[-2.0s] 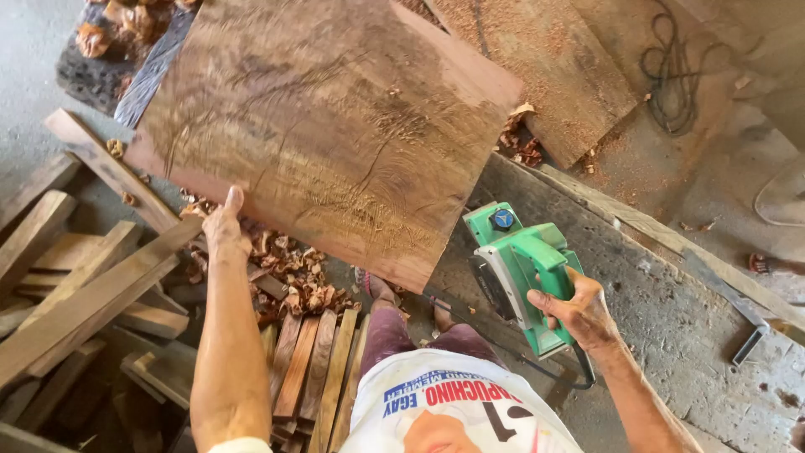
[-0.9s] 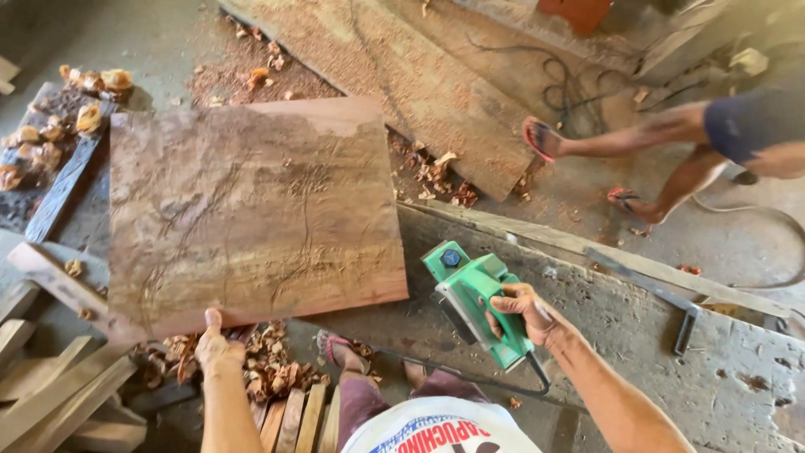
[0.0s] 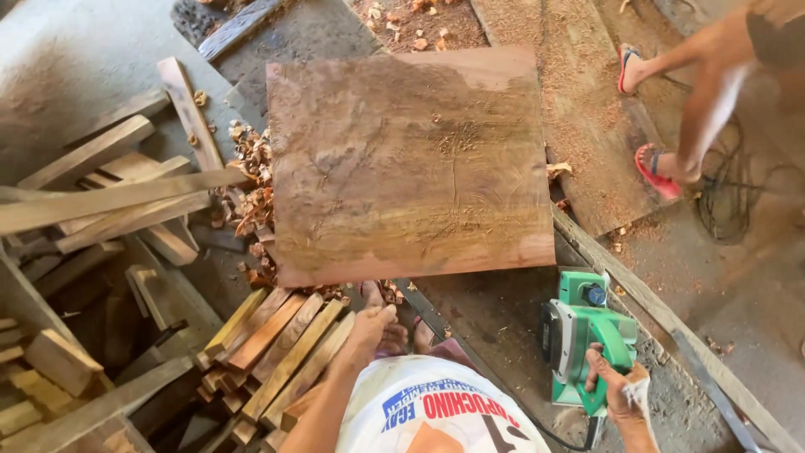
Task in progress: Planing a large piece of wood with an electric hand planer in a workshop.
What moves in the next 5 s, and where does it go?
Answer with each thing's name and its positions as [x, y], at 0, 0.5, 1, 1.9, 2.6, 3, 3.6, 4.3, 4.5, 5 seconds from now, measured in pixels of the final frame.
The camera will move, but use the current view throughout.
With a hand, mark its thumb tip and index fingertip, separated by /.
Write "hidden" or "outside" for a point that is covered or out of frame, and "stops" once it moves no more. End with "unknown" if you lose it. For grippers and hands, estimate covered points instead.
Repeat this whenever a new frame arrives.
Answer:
large brown wooden slab: [410, 166] [410, 166] [410, 166] [437, 173] [362, 87] [354, 76] [375, 86] stops
green electric hand planer: [589, 340] [611, 367] [597, 364] [610, 331] [610, 331] [601, 328] [590, 323] [554, 318] [550, 317] [544, 317]
left hand: [389, 306]/[394, 320] [357, 362]/[357, 368] unknown
right hand: [592, 354]/[592, 349] [614, 377]/[616, 371] [608, 376]/[606, 374] [560, 253]/[576, 257] [579, 186]/[587, 179] unknown

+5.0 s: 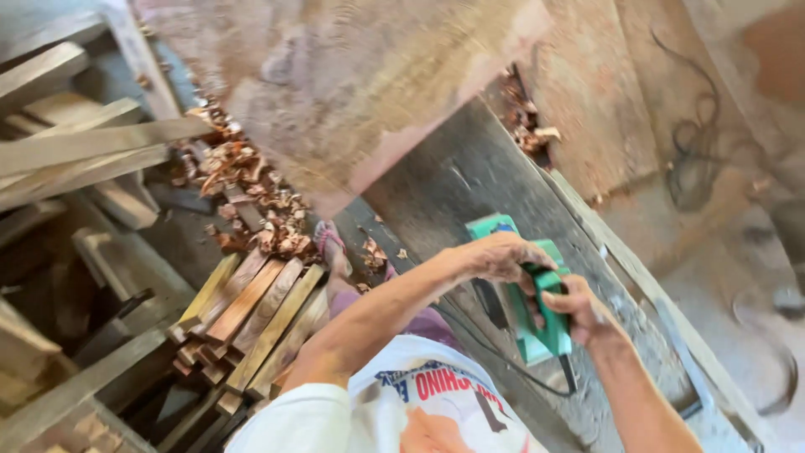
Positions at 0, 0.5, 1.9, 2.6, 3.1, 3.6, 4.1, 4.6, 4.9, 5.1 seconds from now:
green electric hand planer: [526, 287] [522, 287] [527, 282] [363, 196] [334, 160] [226, 61] [399, 207] [341, 121] [282, 50] [293, 73]
left hand: [521, 295]/[553, 272] [514, 298]/[555, 266] [545, 299]/[553, 284] [291, 255]/[280, 235] [308, 340]/[311, 341] [269, 313]/[277, 308] [299, 249]/[310, 253] [330, 217]/[335, 217] [316, 216]/[322, 217] [316, 214]/[323, 214]
right hand: [546, 299]/[531, 291] [554, 296]/[534, 288] [533, 330]/[534, 316] [348, 242]/[358, 233] [297, 194]/[311, 185] [179, 71]/[191, 71] [366, 241]/[382, 235] [303, 138]/[318, 141] [244, 53]/[256, 59] [257, 95]/[268, 95]

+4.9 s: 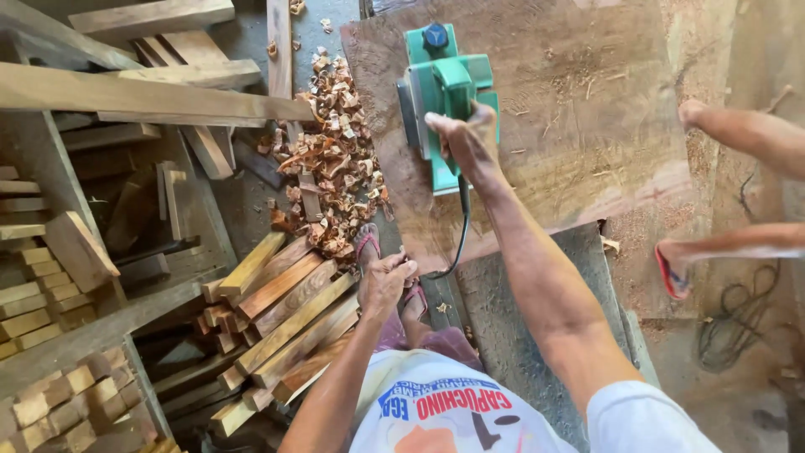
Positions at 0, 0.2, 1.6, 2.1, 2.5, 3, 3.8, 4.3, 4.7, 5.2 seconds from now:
large brown wooden slab: [518, 111] [518, 111] [518, 111] [518, 111] [518, 111] [518, 111] [518, 111] [483, 116] [510, 119] [502, 120]
green electric hand planer: [447, 103] [447, 132] [442, 296] [415, 222] [381, 82] [446, 303] [391, 121] [463, 266] [464, 150] [469, 274]
left hand: [410, 263]/[414, 264] [409, 258]/[413, 260] [334, 342]/[343, 348] [340, 351]/[347, 355] [334, 347]/[343, 348] [337, 345]/[343, 345] [340, 231]/[357, 246] [372, 197]/[370, 211] [378, 198]/[379, 212] [377, 197]/[382, 208]
right hand: [433, 112]/[439, 119] [431, 157]/[436, 157] [430, 347]/[442, 335] [399, 260]/[411, 253] [360, 101]/[375, 102] [432, 352]/[443, 340] [376, 141]/[388, 135] [449, 305]/[457, 294] [438, 172]/[447, 161] [451, 317]/[460, 300]

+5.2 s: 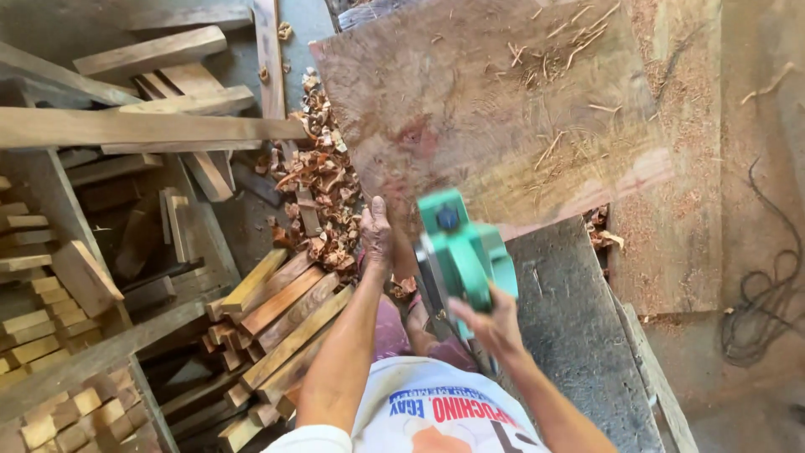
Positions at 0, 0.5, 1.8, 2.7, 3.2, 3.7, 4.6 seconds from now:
large brown wooden slab: [488, 116] [469, 95] [476, 95] [471, 99] [469, 118] stops
green electric hand planer: [465, 262] [437, 181] [441, 113] [438, 201] [425, 198] [417, 237] [421, 280]
left hand: [378, 199]/[384, 211] [366, 196]/[373, 195] [365, 191]/[371, 196] [365, 202]/[385, 202] [339, 234]/[360, 242] [337, 347]/[346, 362] [340, 336]/[345, 348]
right hand: [450, 304]/[459, 289] [420, 212]/[433, 214] [424, 128]/[431, 126] [419, 236]/[432, 234] [406, 242]/[421, 234] [401, 275]/[417, 271] [407, 325]/[418, 319]

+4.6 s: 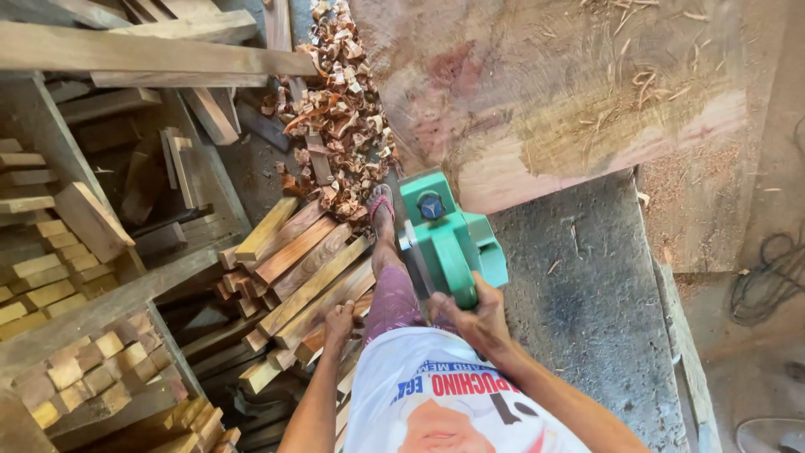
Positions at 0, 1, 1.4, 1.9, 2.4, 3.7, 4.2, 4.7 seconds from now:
large brown wooden slab: [541, 60] [541, 60] [538, 42] [545, 42] [553, 42] [531, 29] [517, 47] [535, 48]
green electric hand planer: [450, 249] [510, 180] [520, 194] [497, 36] [514, 229] [488, 164] [469, 92] [474, 211]
left hand: [351, 300]/[356, 312] [379, 167]/[395, 180] [387, 149]/[380, 173] [389, 146]/[369, 158] [386, 150]/[376, 171] [389, 150]/[395, 169] [371, 144]/[389, 148] [371, 153]/[395, 180]
right hand: [436, 297]/[446, 290] [500, 218]/[512, 218] [504, 234]/[513, 230] [473, 47]/[481, 56] [499, 277]/[508, 270] [465, 204]/[478, 204] [450, 122]/[458, 120] [456, 251]/[463, 239]

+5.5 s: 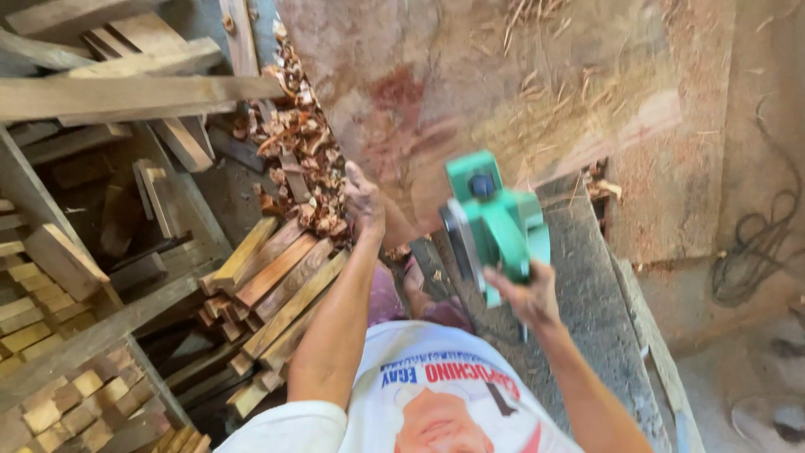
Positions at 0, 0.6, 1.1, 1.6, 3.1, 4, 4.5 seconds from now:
large brown wooden slab: [468, 65] [473, 65] [481, 61] [479, 80] [447, 62] [428, 68] [423, 99]
green electric hand planer: [497, 226] [437, 51] [460, 249] [407, 105] [416, 136] [474, 229] [436, 117]
left hand: [356, 169]/[354, 166] [350, 163]/[357, 172] [352, 161]/[367, 160] [342, 170]/[367, 168] [362, 173]/[368, 192] [330, 199]/[331, 204] [333, 208]/[338, 230]
right hand: [486, 275]/[495, 272] [418, 71]/[426, 66] [449, 295]/[461, 289] [391, 129]/[402, 132] [406, 165]/[419, 166] [466, 278]/[472, 261] [417, 138]/[426, 132]

